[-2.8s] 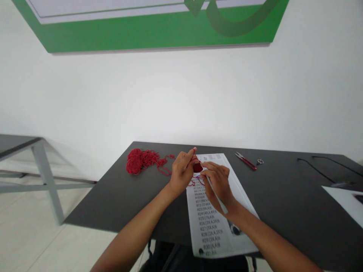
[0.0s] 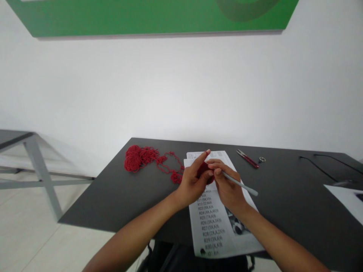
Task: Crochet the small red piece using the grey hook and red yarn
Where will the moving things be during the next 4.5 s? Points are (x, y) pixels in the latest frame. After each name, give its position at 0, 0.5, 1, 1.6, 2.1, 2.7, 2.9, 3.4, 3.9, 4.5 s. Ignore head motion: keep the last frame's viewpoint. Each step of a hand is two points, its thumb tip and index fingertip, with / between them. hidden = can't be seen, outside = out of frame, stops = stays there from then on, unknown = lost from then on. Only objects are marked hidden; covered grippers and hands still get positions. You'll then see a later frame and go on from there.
grey crochet hook: (235, 181) (237, 179) (227, 178) (231, 184) (226, 188) (232, 181) (228, 184) (231, 180) (232, 181) (235, 182)
small red crochet piece: (206, 173) (211, 174) (209, 180) (202, 174) (207, 176) (211, 177) (209, 179) (207, 178) (205, 179) (204, 177)
left hand: (213, 172)/(208, 151) (207, 173)/(207, 152) (196, 151)/(193, 169) (208, 164)/(210, 160) (206, 163)/(208, 162) (201, 159)/(205, 146) (211, 170)/(204, 142) (210, 172)/(202, 143) (210, 173)/(203, 143) (206, 170)/(197, 141)
right hand: (215, 169)/(209, 167) (219, 166)/(213, 173) (206, 170)/(205, 177) (210, 169)/(205, 173) (210, 170)/(205, 169) (212, 168)/(212, 167) (208, 171)/(207, 168) (211, 172)/(209, 170) (212, 174)/(210, 171) (223, 174)/(212, 171)

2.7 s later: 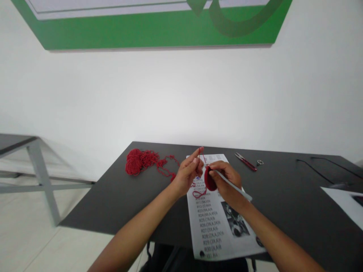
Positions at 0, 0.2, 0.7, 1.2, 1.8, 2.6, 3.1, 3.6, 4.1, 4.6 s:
small red crochet piece: (210, 179) (207, 181) (205, 180) (203, 181) (202, 179) (198, 176) (195, 175) (205, 178) (205, 176) (208, 181)
left hand: (200, 161)/(204, 149) (209, 172)/(203, 145) (208, 173)/(201, 146) (208, 175)/(202, 147) (205, 172)/(196, 144) (202, 170)/(195, 143) (199, 167)/(199, 147) (209, 172)/(201, 148) (206, 169)/(199, 146) (207, 173)/(199, 146)
right hand: (210, 170)/(210, 169) (206, 173)/(206, 171) (209, 174)/(207, 172) (210, 175)/(208, 173) (221, 176)/(210, 173) (220, 176)/(209, 175) (218, 176)/(209, 178) (211, 172)/(208, 172) (208, 170)/(208, 173) (212, 173)/(211, 172)

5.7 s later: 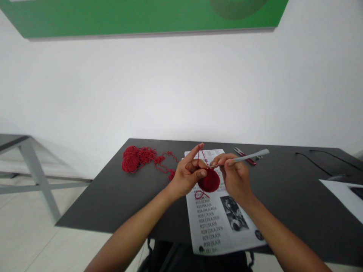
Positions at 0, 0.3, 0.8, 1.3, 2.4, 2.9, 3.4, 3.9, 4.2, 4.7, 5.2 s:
grey crochet hook: (240, 159) (241, 158) (246, 163) (235, 161) (241, 171) (246, 163) (249, 163) (249, 167) (245, 170) (234, 176) (223, 186)
small red crochet piece: (209, 180) (208, 179) (207, 179) (208, 177) (210, 176) (212, 177) (210, 178) (208, 178) (206, 177) (202, 175) (202, 175)
left hand: (208, 174)/(202, 143) (208, 173)/(202, 143) (209, 173)/(203, 144) (209, 173)/(201, 143) (211, 175)/(199, 142) (212, 177)/(200, 144) (211, 177)/(202, 144) (210, 175)/(201, 143) (208, 173)/(202, 144) (206, 169)/(202, 145) (205, 166)/(200, 144)
right hand: (228, 159)/(219, 165) (230, 158)/(221, 165) (225, 164)/(220, 168) (223, 160)/(217, 163) (217, 165)/(213, 166) (231, 162)/(220, 167) (232, 163)/(221, 168) (227, 168)/(218, 170) (219, 170)/(214, 172) (210, 172)/(208, 176) (205, 175)/(200, 174)

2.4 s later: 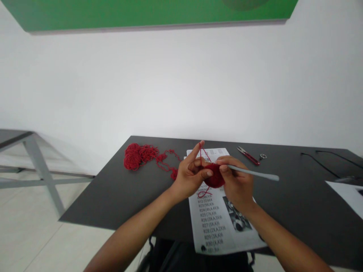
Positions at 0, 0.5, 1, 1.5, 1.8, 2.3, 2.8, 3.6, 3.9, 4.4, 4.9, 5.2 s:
grey crochet hook: (247, 172) (252, 163) (255, 164) (256, 168) (251, 171) (238, 176) (226, 186) (236, 183) (228, 188) (225, 188) (234, 165) (239, 175)
small red crochet piece: (214, 175) (215, 177) (213, 178) (212, 177) (209, 177) (205, 174) (205, 174) (198, 164) (197, 161) (195, 156) (203, 169) (208, 173)
left hand: (214, 175)/(202, 141) (215, 177)/(204, 142) (215, 177)/(205, 142) (213, 175)/(204, 142) (212, 172)/(206, 143) (209, 168)/(205, 144) (208, 165)/(203, 143) (198, 156)/(194, 136) (203, 160)/(193, 135) (198, 156)/(194, 137) (204, 164)/(202, 143) (208, 164)/(203, 144)
right hand: (221, 165)/(217, 166) (236, 162)/(224, 166) (237, 163)/(225, 168) (232, 168)/(222, 170) (223, 170)/(217, 172) (213, 172)/(211, 176) (208, 174)/(203, 173) (212, 170)/(209, 170) (207, 171)/(203, 171) (206, 172)/(201, 168) (220, 157)/(215, 164) (216, 164)/(207, 167)

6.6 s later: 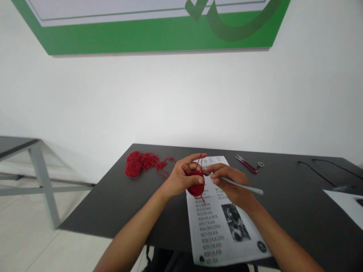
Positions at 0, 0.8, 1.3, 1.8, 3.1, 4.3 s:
grey crochet hook: (235, 184) (235, 183) (232, 174) (230, 167) (214, 163) (225, 161)
small red crochet piece: (196, 184) (191, 182) (202, 178) (207, 183) (192, 168) (198, 169)
left hand: (206, 182)/(206, 155) (195, 174)/(205, 160) (212, 178)/(205, 167) (209, 171)/(209, 172) (193, 156)/(191, 161) (200, 162)/(198, 163)
right hand: (213, 180)/(211, 181) (215, 179)/(213, 180) (216, 169)/(212, 170) (211, 167)/(212, 166) (203, 174)/(201, 173) (228, 154)/(222, 160)

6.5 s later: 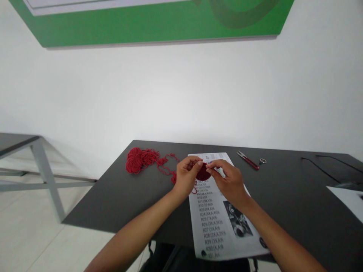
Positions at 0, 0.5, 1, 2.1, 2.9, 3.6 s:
left hand: (203, 162)/(201, 161) (206, 165)/(204, 164) (207, 165)/(203, 164) (207, 168)/(205, 167) (208, 168)/(205, 168) (210, 169)/(207, 170)
right hand: (208, 169)/(208, 167) (210, 169)/(207, 171) (211, 170)/(207, 171) (211, 171)/(208, 175) stops

